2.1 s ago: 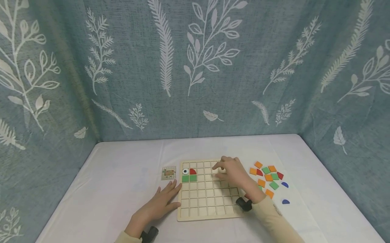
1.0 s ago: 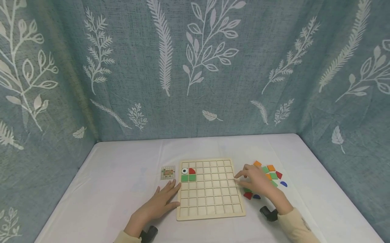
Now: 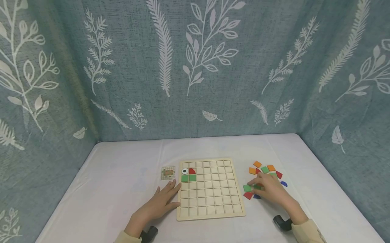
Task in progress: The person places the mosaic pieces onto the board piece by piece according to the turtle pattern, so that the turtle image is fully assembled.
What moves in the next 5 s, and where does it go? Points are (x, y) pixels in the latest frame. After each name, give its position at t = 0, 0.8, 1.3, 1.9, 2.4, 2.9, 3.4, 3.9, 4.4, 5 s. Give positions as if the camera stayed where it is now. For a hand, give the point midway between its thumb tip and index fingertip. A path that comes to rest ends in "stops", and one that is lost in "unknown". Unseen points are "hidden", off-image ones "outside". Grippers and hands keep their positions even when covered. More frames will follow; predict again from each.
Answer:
green square tile: (247, 188) (244, 183) (233, 181) (215, 180) (204, 181) (195, 183) stops
right hand: (240, 186) (238, 181) (227, 179) (210, 178) (198, 179) (190, 180) (187, 182) (186, 182) (185, 183) (193, 181)

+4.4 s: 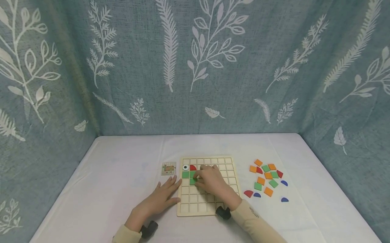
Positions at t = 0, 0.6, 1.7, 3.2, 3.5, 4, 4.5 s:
red quarter-circle tile: (249, 193) (249, 193) (249, 193) (248, 193) (248, 192) (245, 186) (229, 183)
right hand: (186, 179) (194, 178) (227, 178) (240, 192) (240, 190) (237, 183) (222, 180)

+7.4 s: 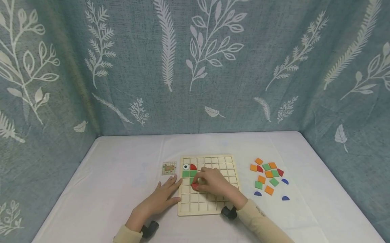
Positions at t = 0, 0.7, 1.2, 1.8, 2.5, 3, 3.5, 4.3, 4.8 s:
right hand: (186, 184) (185, 188) (187, 186) (204, 177) (226, 171) (238, 169) (247, 167) stops

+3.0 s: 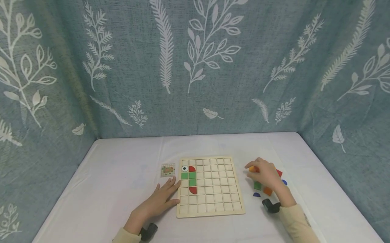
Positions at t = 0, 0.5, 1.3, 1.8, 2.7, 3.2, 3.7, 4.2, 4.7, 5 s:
red quarter-circle tile: (257, 169) (257, 169) (258, 170) (258, 168) (239, 174) (225, 176) (214, 176) (207, 175) (203, 175) (203, 176)
right hand: (237, 170) (245, 169) (248, 169) (248, 167) (229, 173) (216, 175) (204, 175) (198, 175) (195, 175) (194, 172)

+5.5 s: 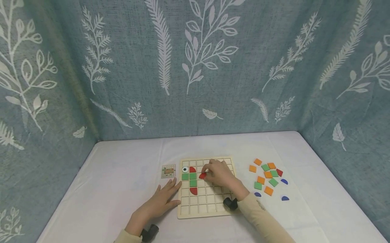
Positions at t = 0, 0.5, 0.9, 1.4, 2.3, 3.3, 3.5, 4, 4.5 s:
orange square tile: (253, 169) (253, 169) (253, 169) (253, 169) hidden (253, 168) (253, 168) (245, 167) (234, 171)
right hand: (194, 174) (193, 174) (193, 175) (201, 173) (227, 168) (245, 167) (245, 167) (238, 166) (227, 169)

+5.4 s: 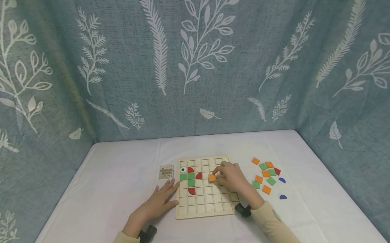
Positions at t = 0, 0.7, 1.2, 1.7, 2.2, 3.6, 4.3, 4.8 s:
orange square tile: (212, 178) (200, 181) stops
right hand: (205, 176) (194, 179) (193, 180) (193, 181) (193, 181) (224, 167) (244, 159) (247, 161)

